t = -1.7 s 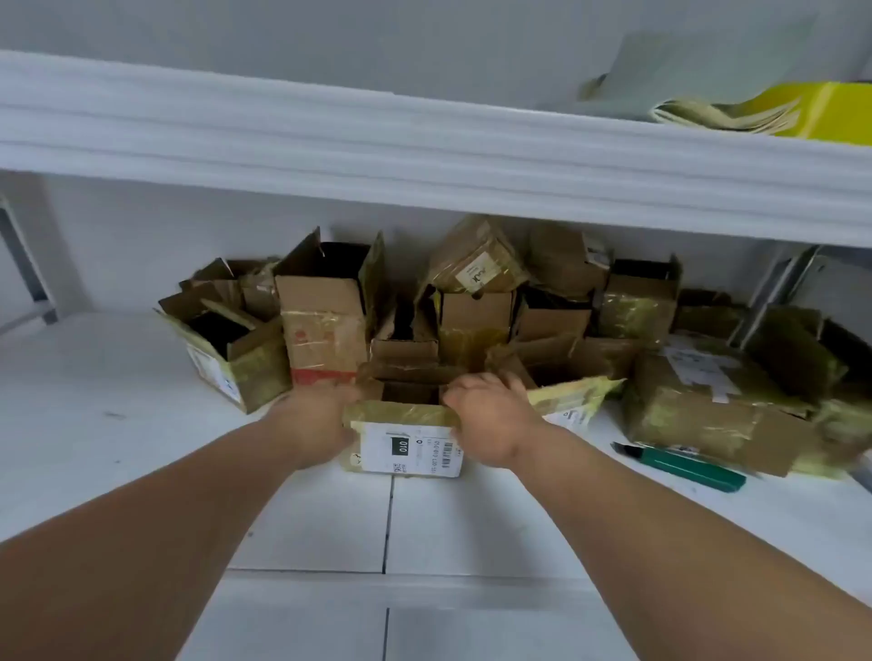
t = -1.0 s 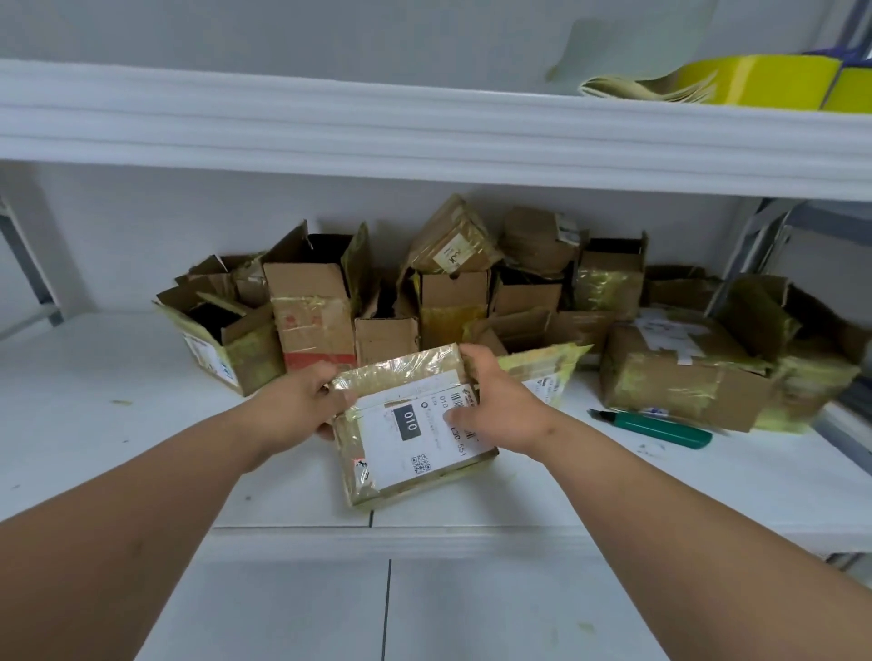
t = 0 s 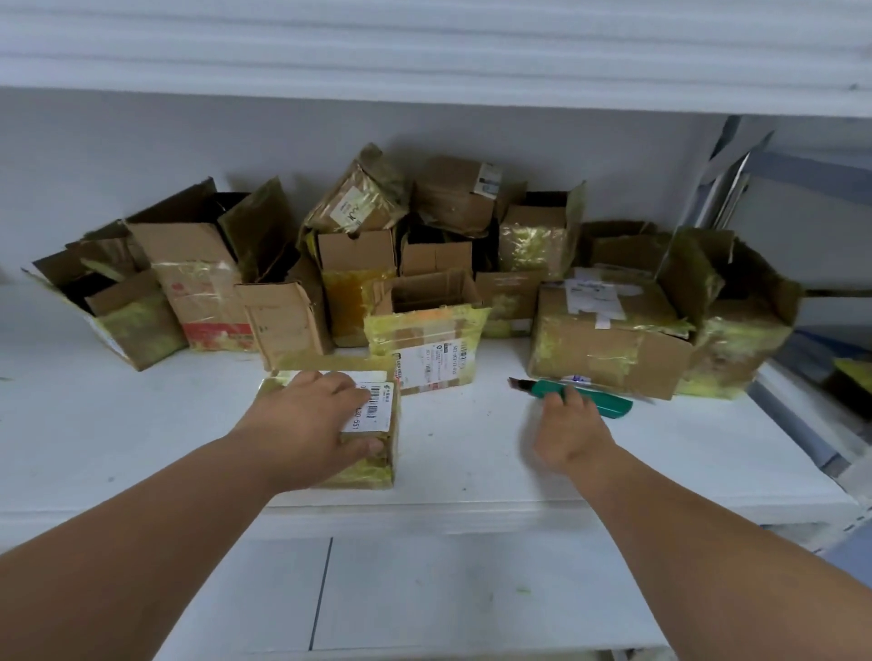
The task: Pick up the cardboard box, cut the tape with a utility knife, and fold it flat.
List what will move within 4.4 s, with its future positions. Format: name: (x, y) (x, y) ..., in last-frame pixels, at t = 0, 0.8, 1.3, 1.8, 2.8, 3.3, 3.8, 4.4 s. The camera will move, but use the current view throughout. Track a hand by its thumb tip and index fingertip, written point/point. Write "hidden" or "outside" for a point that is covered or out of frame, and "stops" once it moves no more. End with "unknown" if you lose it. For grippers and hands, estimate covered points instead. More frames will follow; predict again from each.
small taped cardboard box with 010 label: (341, 423) (330, 419) (329, 416) (327, 419) (326, 418) (320, 414) (321, 429) (331, 434)
green utility knife: (575, 397) (465, 402) (425, 427) (421, 429) (432, 495) (426, 468) (416, 474) (425, 464)
left hand: (384, 437)/(373, 382) (352, 405)/(363, 371) (363, 385)/(371, 364) (362, 388)/(370, 367) (363, 394)/(375, 372) (340, 393)/(341, 380) (332, 395)/(341, 371) (305, 407)/(349, 361)
right hand: (552, 427)/(551, 396) (471, 402)/(458, 399) (423, 427)/(418, 424) (416, 432)/(418, 432) (430, 495)/(432, 502) (417, 472)/(416, 462) (403, 454)/(402, 458) (413, 443)/(414, 444)

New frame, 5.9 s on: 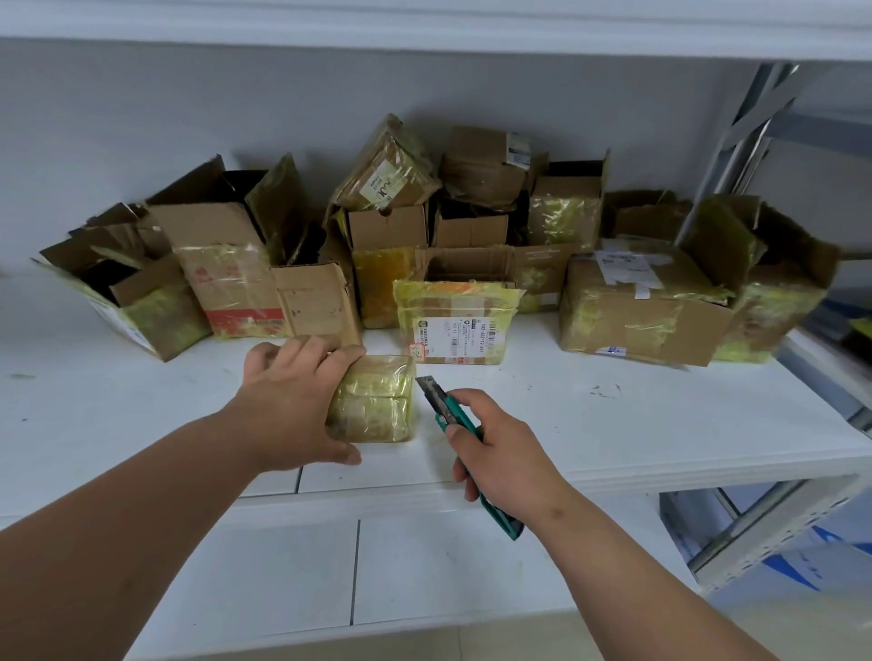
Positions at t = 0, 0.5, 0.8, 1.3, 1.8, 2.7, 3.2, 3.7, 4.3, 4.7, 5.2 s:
green utility knife: (470, 452) (463, 449) (458, 452) (473, 466) (468, 448) (464, 486) (465, 449) (464, 452) (431, 439) (390, 453) (351, 486)
left hand: (371, 457)/(367, 341) (372, 453)/(369, 342) (369, 450)/(368, 345) (370, 440)/(372, 336) (369, 442)/(369, 343) (371, 439)/(373, 336) (328, 426)/(353, 326) (348, 383)/(355, 345) (344, 372)/(359, 347) (352, 367)/(366, 346) (343, 366)/(354, 344)
right hand: (452, 422)/(438, 397) (446, 410)/(429, 381) (439, 410)/(423, 384) (449, 437)/(423, 422) (450, 408)/(433, 385) (440, 455)/(412, 453) (455, 426)/(434, 406) (450, 413)/(435, 403) (429, 406)/(418, 405) (383, 420)/(375, 420) (352, 452)/(337, 445)

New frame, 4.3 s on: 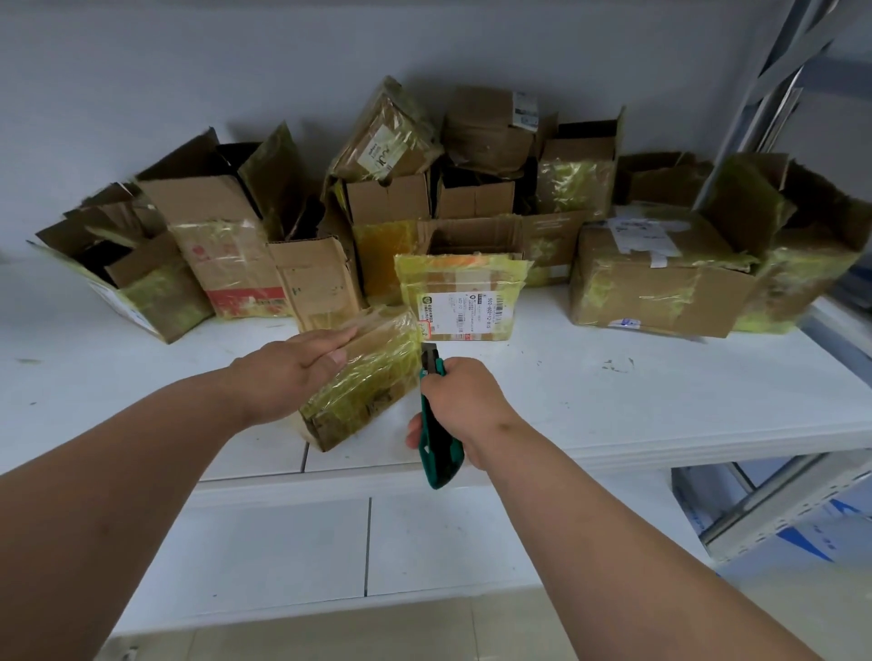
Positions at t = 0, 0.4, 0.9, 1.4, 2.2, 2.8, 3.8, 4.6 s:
small taped cardboard box with 010 label: (357, 377) (359, 378) (361, 371) (358, 370) (353, 366) (357, 386) (340, 370) (304, 371)
green utility knife: (436, 417) (395, 433) (364, 469) (367, 516) (470, 390) (508, 412) stops
left hand: (345, 350)/(361, 324) (354, 345)/(368, 323) (345, 344)/(356, 321) (354, 350)/(354, 318) (330, 376)/(322, 350) (332, 341)/(328, 361) (318, 343)/(301, 307) (222, 367)/(252, 332)
right hand: (435, 384)/(423, 382) (387, 398)/(379, 398) (355, 431)/(340, 425) (345, 477)/(331, 467) (486, 407)/(472, 362) (383, 355)/(414, 325) (418, 363)/(408, 359) (387, 344)/(382, 358)

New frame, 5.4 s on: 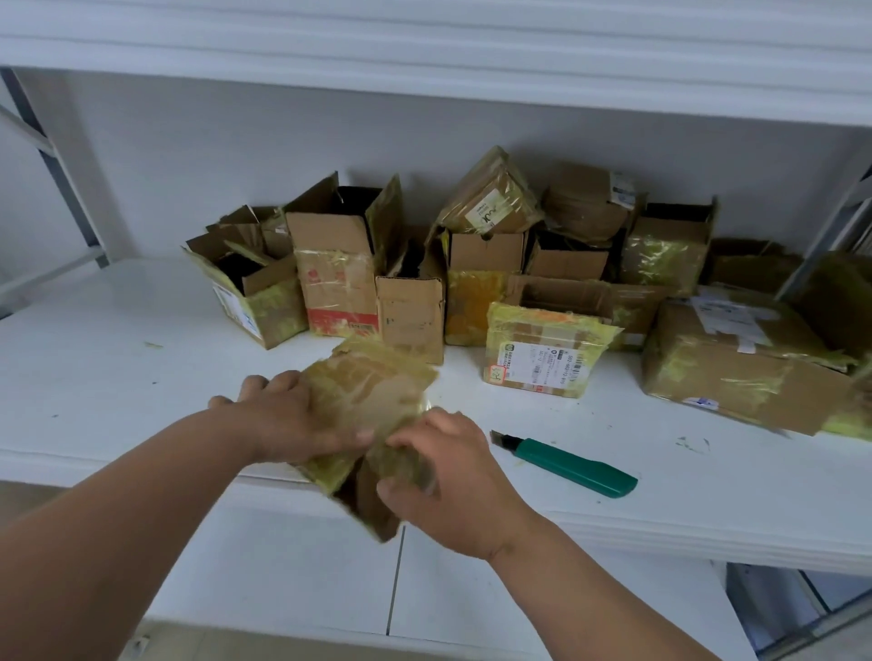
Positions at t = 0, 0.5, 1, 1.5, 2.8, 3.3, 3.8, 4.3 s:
small taped cardboard box with 010 label: (365, 425) (363, 436) (330, 417) (334, 412) (362, 450) (361, 449) (357, 439) (252, 438)
left hand: (379, 428)/(312, 386) (366, 458)/(350, 378) (283, 420)/(312, 374) (345, 395)/(313, 379) (359, 415)/(352, 382) (351, 426)/(345, 387) (321, 511)/(345, 436) (213, 542)/(231, 456)
right hand: (379, 480)/(378, 447) (396, 463)/(387, 432) (387, 472)/(359, 452) (379, 378)/(399, 361) (364, 412)/(380, 378) (363, 417)/(384, 387) (360, 420)/(379, 391) (217, 527)/(256, 439)

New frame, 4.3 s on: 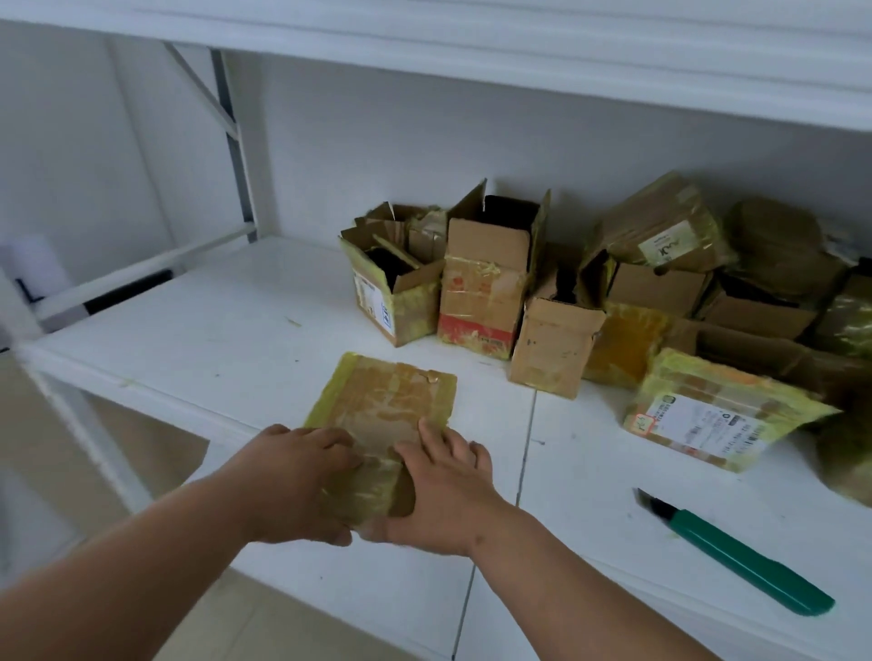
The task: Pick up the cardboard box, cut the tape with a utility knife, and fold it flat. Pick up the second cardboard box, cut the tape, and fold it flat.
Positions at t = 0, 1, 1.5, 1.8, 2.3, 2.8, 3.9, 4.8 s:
small taped cardboard box with 010 label: (377, 433) (283, 313) (275, 292) stops
green utility knife: (737, 553) (737, 553) (737, 553) (737, 553) (737, 553) (737, 553) (737, 553) (604, 464)
taped cardboard box with blue-marked white label: (392, 288) (392, 288) (381, 288) (366, 312) (457, 379) (484, 397) (475, 413) (488, 408)
left hand: (358, 541)/(371, 453) (246, 325)/(255, 299) (302, 285)/(311, 254) (332, 284)/(312, 223) (406, 315)/(419, 323) (442, 363)/(469, 347) (464, 368)/(454, 323) (519, 413)/(527, 375)
right hand: (362, 526)/(393, 439) (314, 312)/(316, 307) (394, 307)/(393, 294) (402, 305)/(397, 298) (512, 362)/(508, 358) (540, 421)/(544, 405) (534, 406)/(563, 386) (628, 476)/(609, 464)

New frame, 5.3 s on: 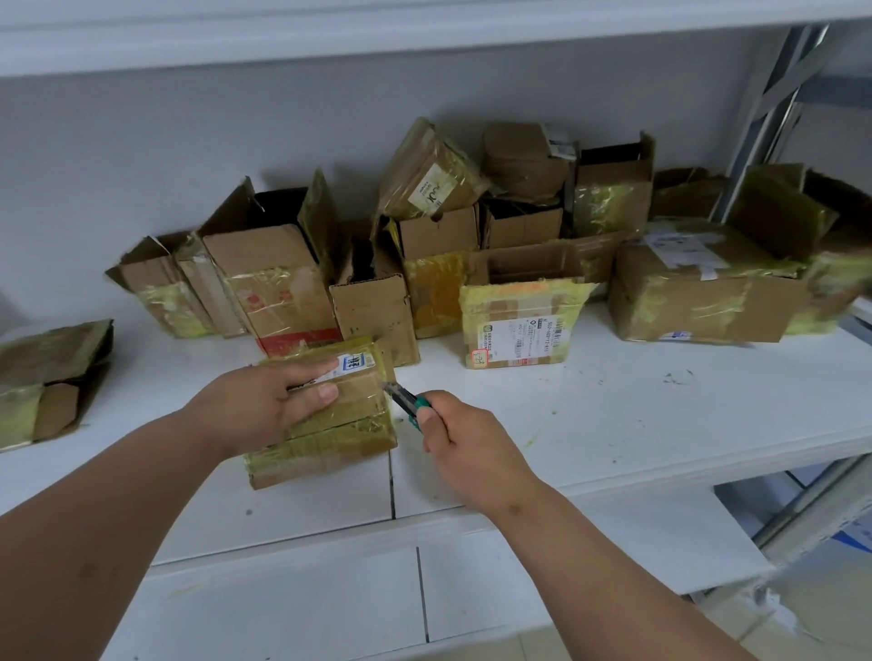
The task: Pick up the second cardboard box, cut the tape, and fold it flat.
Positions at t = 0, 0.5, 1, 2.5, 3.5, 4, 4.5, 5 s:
green utility knife: (422, 410) (428, 401) (440, 407) (464, 409) (391, 507) (368, 529) (361, 555) (474, 552)
taped cardboard box with blue-marked white label: (324, 414) (330, 409) (332, 401) (354, 396) (379, 403) (384, 400) (388, 397) (394, 406)
left hand: (334, 382)/(344, 356) (342, 377)/(356, 353) (339, 361)/(362, 354) (352, 362)/(353, 348) (366, 388)/(368, 359) (370, 388)/(366, 360) (375, 387)/(366, 360) (387, 430)/(401, 385)
right hand: (424, 406)/(421, 421) (429, 392)/(431, 411) (425, 398)/(434, 414) (447, 413)/(447, 399) (377, 458)/(369, 465) (358, 476)/(351, 478) (338, 507)/(336, 508) (433, 500)/(427, 503)

